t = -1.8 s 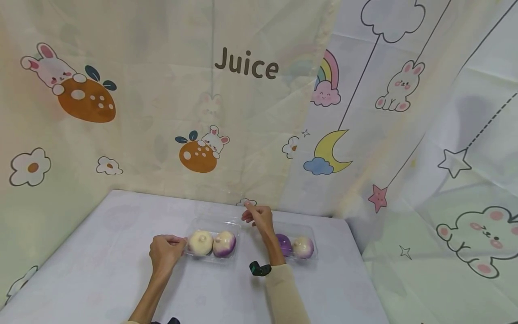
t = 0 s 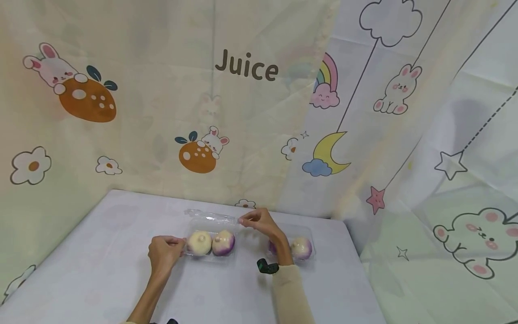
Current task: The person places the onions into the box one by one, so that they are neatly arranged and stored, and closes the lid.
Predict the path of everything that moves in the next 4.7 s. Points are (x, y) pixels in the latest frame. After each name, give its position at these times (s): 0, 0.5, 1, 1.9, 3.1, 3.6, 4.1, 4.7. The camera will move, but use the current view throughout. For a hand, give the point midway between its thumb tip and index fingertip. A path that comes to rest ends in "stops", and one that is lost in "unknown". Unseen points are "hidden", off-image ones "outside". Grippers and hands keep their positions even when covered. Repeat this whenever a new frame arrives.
right hand: (241, 222) (240, 225) (240, 227) (240, 230) (239, 234) (239, 234) (243, 228) (243, 241)

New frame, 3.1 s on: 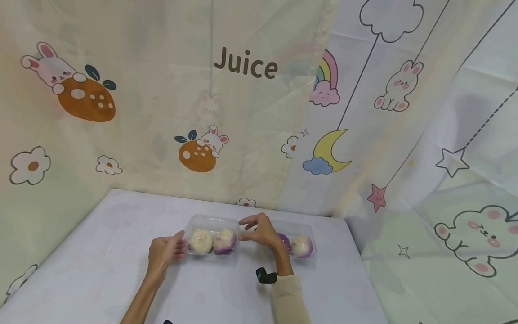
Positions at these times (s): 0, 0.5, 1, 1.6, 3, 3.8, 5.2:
left hand: (183, 239) (184, 242) (184, 245) (183, 245) (185, 251) (186, 254) (193, 248)
right hand: (240, 233) (240, 232) (243, 227) (243, 239) (239, 258) (238, 258) (242, 252)

